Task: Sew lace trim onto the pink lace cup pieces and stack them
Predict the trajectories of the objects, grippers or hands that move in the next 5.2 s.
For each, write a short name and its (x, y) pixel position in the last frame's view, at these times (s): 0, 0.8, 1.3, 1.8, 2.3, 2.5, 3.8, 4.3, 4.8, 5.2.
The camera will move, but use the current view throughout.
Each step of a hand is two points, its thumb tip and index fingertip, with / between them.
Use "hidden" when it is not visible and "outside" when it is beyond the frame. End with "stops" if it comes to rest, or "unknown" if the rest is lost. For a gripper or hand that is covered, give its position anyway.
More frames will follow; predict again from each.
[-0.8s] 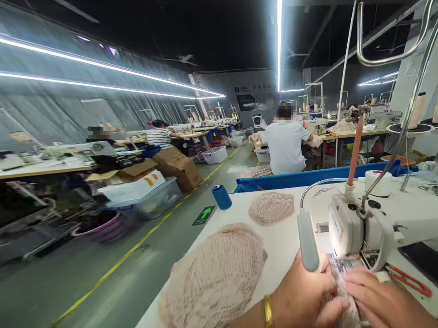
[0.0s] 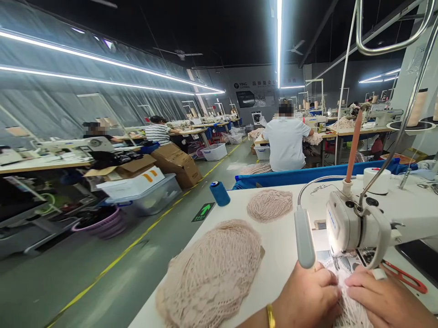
pink lace cup piece: (350, 299) (349, 296) (350, 294) (345, 289) (342, 274) (342, 272) (324, 255) (322, 299) (342, 308) (346, 310)
metal tweezers: hidden hidden (350, 320) (350, 320) (350, 320) (350, 320) (350, 320) (362, 318) (375, 315) (371, 304)
left hand: (341, 305)/(336, 299) (339, 305)/(334, 304) (336, 303)/(334, 302) (339, 311)/(334, 305) (338, 306)/(337, 303) (339, 310)/(337, 307) (327, 286)/(323, 259) (320, 280)/(311, 262) (324, 291)/(326, 294) (323, 293)/(340, 290)
right hand: (372, 295)/(349, 296) (373, 292)/(351, 286) (364, 284)/(358, 276) (357, 303)/(354, 308) (365, 299)/(351, 301) (367, 298)/(352, 302) (359, 287)/(339, 275) unknown

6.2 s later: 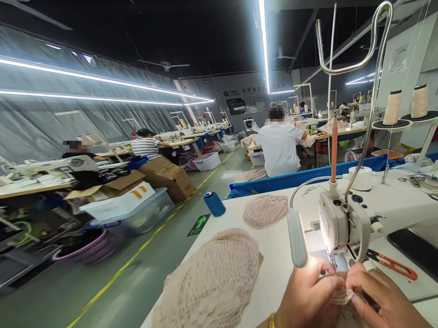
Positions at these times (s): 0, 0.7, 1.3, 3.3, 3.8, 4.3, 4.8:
pink lace cup piece: (346, 308) (346, 309) (344, 308) (356, 310) (349, 300) (351, 297) (351, 296)
right hand: (351, 295)/(349, 301) (352, 294)/(351, 302) (355, 296)/(348, 299) (348, 273)/(346, 282) (358, 284)/(338, 282) (357, 275)/(339, 267) (357, 275)/(339, 266)

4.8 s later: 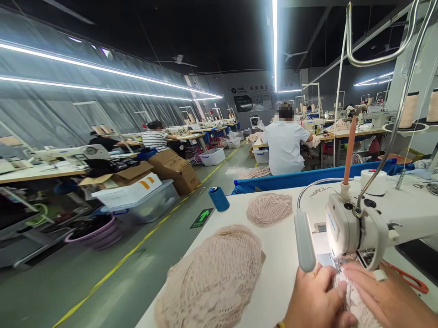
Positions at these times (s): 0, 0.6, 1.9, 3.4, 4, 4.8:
pink lace cup piece: (356, 303) (358, 301) (353, 290) (350, 290) (350, 283) (334, 280)
left hand: (364, 319)/(342, 289) (342, 296)/(341, 286) (347, 313)/(338, 305) (339, 285)/(338, 290) (335, 276)/(337, 257) (338, 315)/(323, 307)
right hand: (362, 282)/(343, 271) (362, 279)/(355, 274) (358, 323)/(354, 297) (354, 298)/(342, 283) (357, 294)/(343, 276) (367, 301)/(349, 304)

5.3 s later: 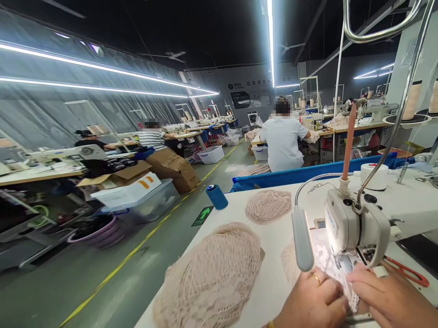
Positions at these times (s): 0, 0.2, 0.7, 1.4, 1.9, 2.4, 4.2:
pink lace cup piece: (330, 266) (327, 262) (325, 260) (318, 258) (318, 256) (321, 261) (297, 237)
left hand: (349, 312)/(341, 302) (348, 310)/(339, 295) (342, 300)/(339, 299) (342, 290)/(337, 279) (336, 278)/(336, 287) (343, 305)/(341, 304) (314, 210)/(314, 213)
right hand: (373, 293)/(352, 291) (376, 288)/(350, 279) (375, 297)/(353, 298) (355, 277)/(342, 271) (352, 273)/(344, 273) (371, 299)/(353, 299) unknown

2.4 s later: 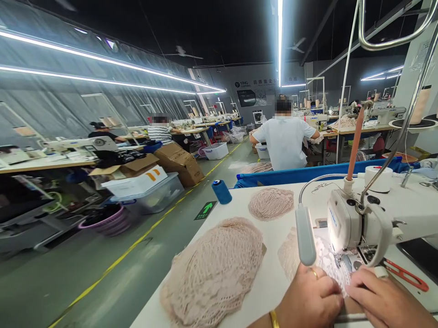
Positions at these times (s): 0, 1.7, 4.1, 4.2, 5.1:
pink lace cup piece: (320, 260) (298, 235) (271, 204) stops
pink lace cup piece: (214, 270) (214, 270) (218, 279) (211, 293) outside
left hand: (341, 303)/(339, 303) (316, 210)/(316, 212) (240, 303)/(230, 310) (254, 303)/(249, 307) outside

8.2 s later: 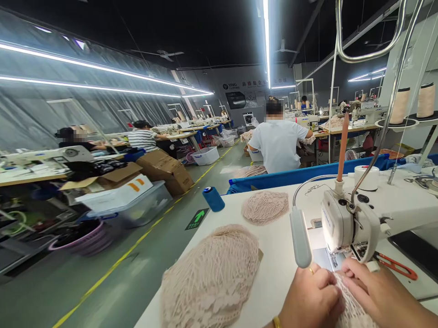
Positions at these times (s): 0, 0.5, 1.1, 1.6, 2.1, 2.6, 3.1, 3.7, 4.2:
pink lace cup piece: (352, 306) (348, 298) (348, 296) (347, 286) (343, 274) (342, 265) (340, 274) stops
left hand: (340, 301)/(334, 302) (339, 291)/(334, 287) (339, 289)/(333, 284) (339, 297)/(332, 283) (326, 285)/(330, 285) (335, 286)/(330, 287) (346, 300)/(332, 300) (351, 312)/(347, 308) (337, 292)/(342, 293)
right hand: (345, 279)/(342, 283) (354, 283)/(339, 278) (351, 276)/(339, 267) (353, 282)/(342, 271) (354, 275)/(345, 272) (352, 266)/(343, 257) (356, 276)/(351, 285) (354, 297)/(362, 308) (349, 300)/(339, 275)

